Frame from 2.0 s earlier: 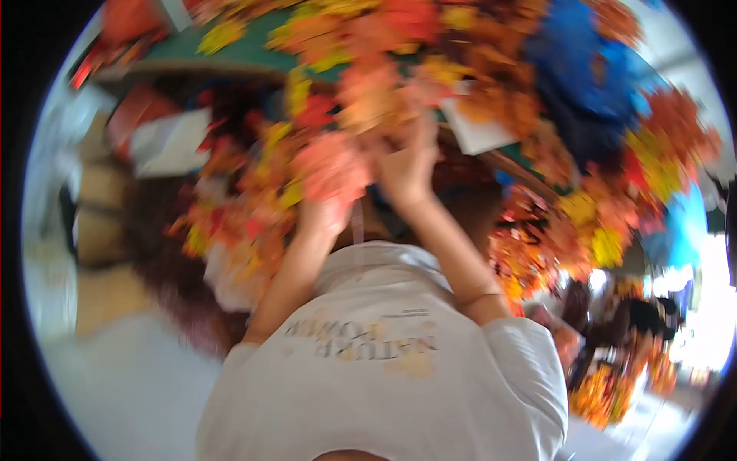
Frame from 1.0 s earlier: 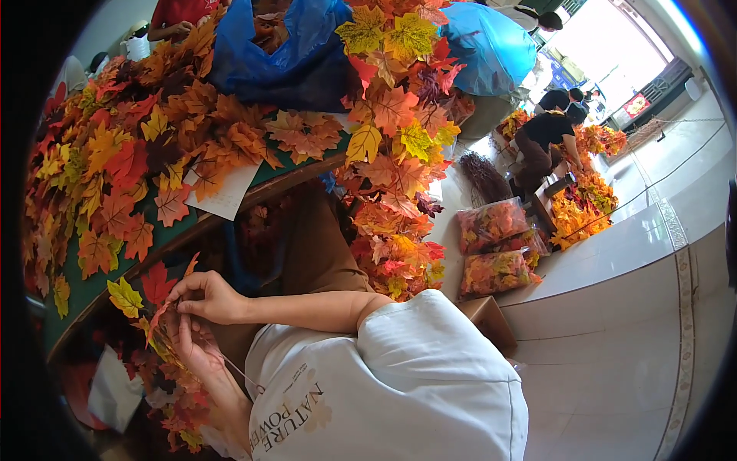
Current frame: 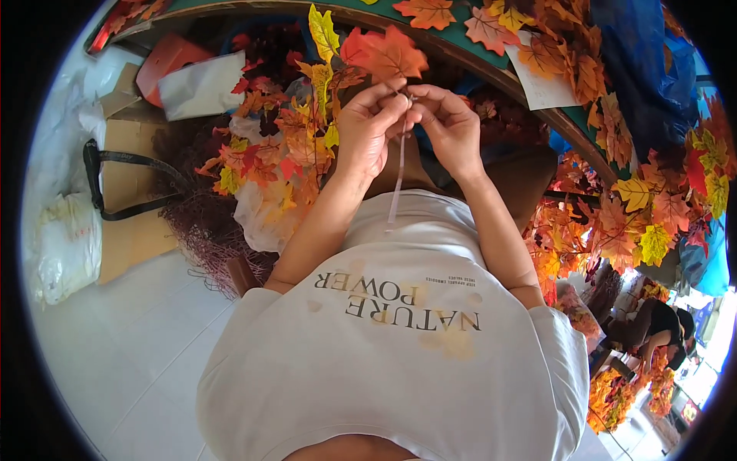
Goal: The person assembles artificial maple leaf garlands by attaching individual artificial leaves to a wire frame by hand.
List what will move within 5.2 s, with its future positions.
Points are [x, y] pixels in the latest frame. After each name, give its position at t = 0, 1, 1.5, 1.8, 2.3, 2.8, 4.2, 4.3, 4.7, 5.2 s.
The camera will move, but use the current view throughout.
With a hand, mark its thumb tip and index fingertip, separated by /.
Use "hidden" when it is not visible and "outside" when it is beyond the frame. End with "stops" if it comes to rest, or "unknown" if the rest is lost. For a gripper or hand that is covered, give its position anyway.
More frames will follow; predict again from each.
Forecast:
autumn maple leaf garland: [279, 150] [269, 151] [273, 139] [287, 128] [294, 126] [294, 125] [317, 127] stops
coral red maple leaf sprig: [388, 55] [367, 73] [335, 73] [355, 74] [371, 68] [364, 77] [381, 70] stops
left hand: [403, 99]/[402, 85] [401, 103]/[411, 96] [374, 96]/[382, 92] [372, 94]/[380, 89] [392, 104]/[400, 93] [377, 109]/[385, 93] [395, 108]/[404, 100] stops
right hand: [415, 110]/[414, 95] [434, 112]/[421, 104] [424, 180]/[411, 123] [532, 135]/[526, 119] [618, 125]/[623, 122] [605, 116]/[605, 111] [612, 114]/[631, 103] [612, 110]/[634, 100] [615, 117]/[634, 101] [626, 129]/[637, 116]

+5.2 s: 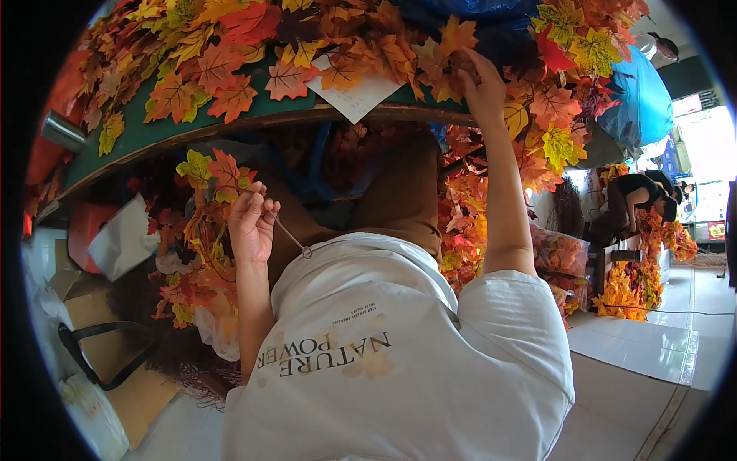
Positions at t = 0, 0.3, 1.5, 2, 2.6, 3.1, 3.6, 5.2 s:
autumn maple leaf garland: [204, 245] [202, 247] [211, 238] [205, 253] [194, 285] [199, 279] stops
coral red maple leaf sprig: [227, 173] [228, 174] [248, 166] [233, 170] [227, 175] [235, 174] [233, 175] [241, 171]
orange maple leaf sprig: [447, 44] [447, 65] [442, 28] [421, 23] [269, 163] [299, 153] [275, 149] [294, 168]
yellow-orange maple leaf: hidden hidden hidden outside [306, 96] [454, 23] [432, 79] [432, 79]
left hand: [255, 194]/[258, 183] [255, 195]/[258, 183] [276, 198]/[280, 187] [270, 211]/[272, 195] [286, 207]/[292, 198] [290, 201]/[295, 197] [278, 194]/[282, 197] [287, 196]/[277, 171]
right hand: [463, 68]/[466, 49] [455, 70]/[455, 61] [456, 38]/[457, 32] [443, 19]/[444, 15] [292, 147]/[291, 142] [472, 51]/[476, 45] [382, 121]/[380, 111] [301, 173]/[294, 178]

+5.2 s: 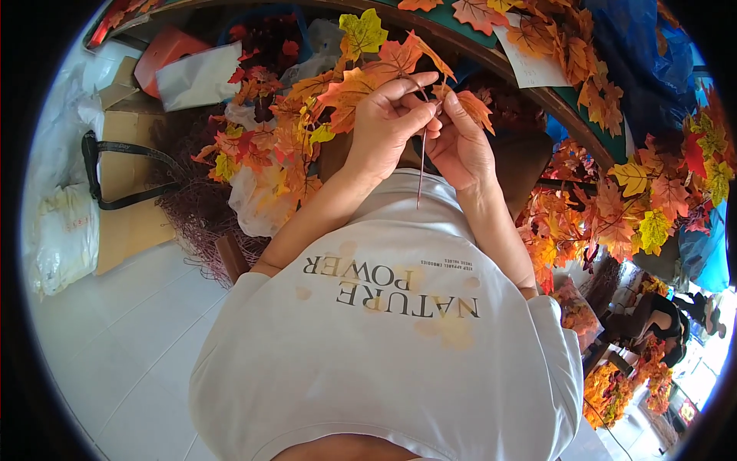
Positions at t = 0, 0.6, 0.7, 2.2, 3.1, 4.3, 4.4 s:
coral red maple leaf sprig: [398, 56] [402, 59] [402, 60] [404, 69] [415, 64] [408, 64] [407, 64]
orange maple leaf sprig: [451, 86] [453, 90] [452, 91] [452, 98] stops
left hand: [433, 106]/[432, 79] [432, 106]/[432, 81] [433, 106]/[433, 81] [433, 112]/[431, 92] [437, 111]/[440, 88] [432, 109]/[435, 98] [432, 109]/[435, 98]
right hand: [454, 96]/[444, 96] [452, 101]/[442, 99] [452, 101]/[442, 99] [451, 108]/[441, 109] [453, 107]/[448, 108] [447, 109]/[441, 113] [446, 109]/[441, 113]

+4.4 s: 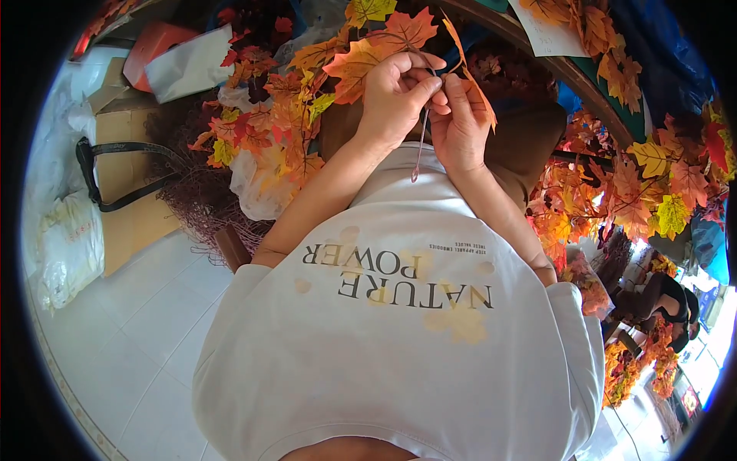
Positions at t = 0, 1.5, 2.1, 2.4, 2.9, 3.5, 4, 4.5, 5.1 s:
autumn maple leaf garland: [280, 115] [287, 105] [271, 102] [274, 96] [273, 89] [264, 100] [264, 106] [266, 108] [287, 83]
orange maple leaf sprig: [465, 69] [405, 52] [366, 21] [358, 24] [370, 17] [354, 13] [368, 2] [369, 6] [358, 13]
red-orange maple leaf: hidden hidden hidden hidden outside outside [457, 41] [456, 47] [452, 38]
left hand: [439, 79]/[442, 66] [380, 62]/[376, 54] [393, 57]/[394, 59] [378, 59]/[385, 60] [386, 54]/[394, 45] [393, 53]/[387, 36] [396, 55]/[387, 31] [397, 59]/[390, 36] [391, 56]/[397, 52]
right hand: [455, 79]/[450, 83] [402, 85]/[405, 73] [415, 101]/[416, 84] outside outside outside [420, 39]/[412, 36] [416, 49]/[414, 41] [410, 93]/[410, 71]

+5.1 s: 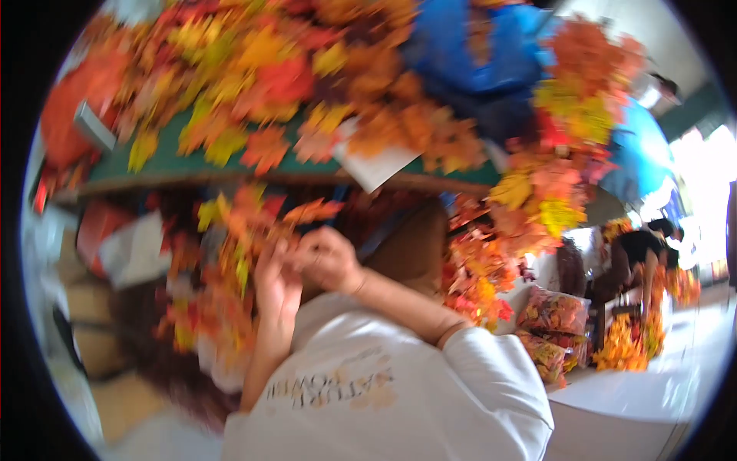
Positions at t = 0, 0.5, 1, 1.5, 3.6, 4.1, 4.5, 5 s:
autumn maple leaf garland: [219, 282] [515, 222] [558, 179] [546, 157] [540, 258] hidden hidden hidden
left hand: [279, 244]/[282, 239] [296, 305]/[283, 239] [382, 255]/[391, 250] [380, 228]/[385, 219] [412, 261]/[416, 261] [139, 355]/[152, 354] [211, 383]/[209, 381] [196, 386]/[195, 387]
right hand: [301, 265]/[293, 252] [682, 199]/[688, 193] [633, 27]/[631, 28] [616, 20]/[618, 24] [556, 321]/[571, 314] [444, 241]/[436, 227] [429, 242]/[419, 230] [421, 243]/[417, 232]

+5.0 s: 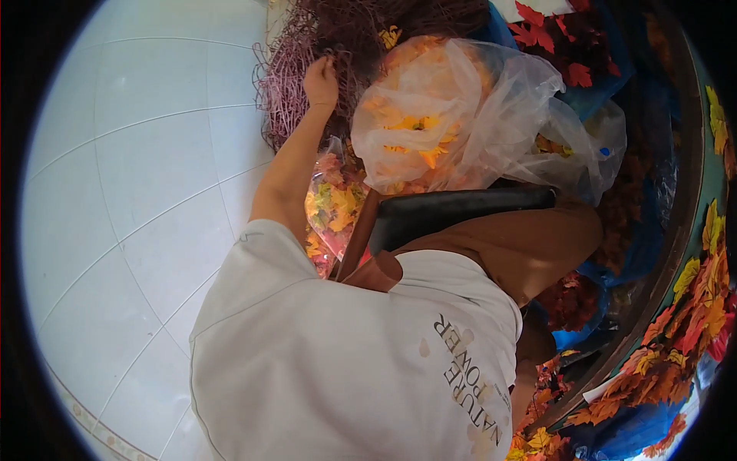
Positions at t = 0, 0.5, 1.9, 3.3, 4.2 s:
bare brown wire vine: [326, 58] [302, 35] outside [610, 445] outside
left hand: [333, 65]/[330, 61] [288, 53]/[297, 40] [165, 50]/[171, 40] outside [520, 395]/[512, 379]
right hand: [526, 359]/[534, 350] [522, 213]/[546, 165] outside [557, 449]/[557, 427] outside

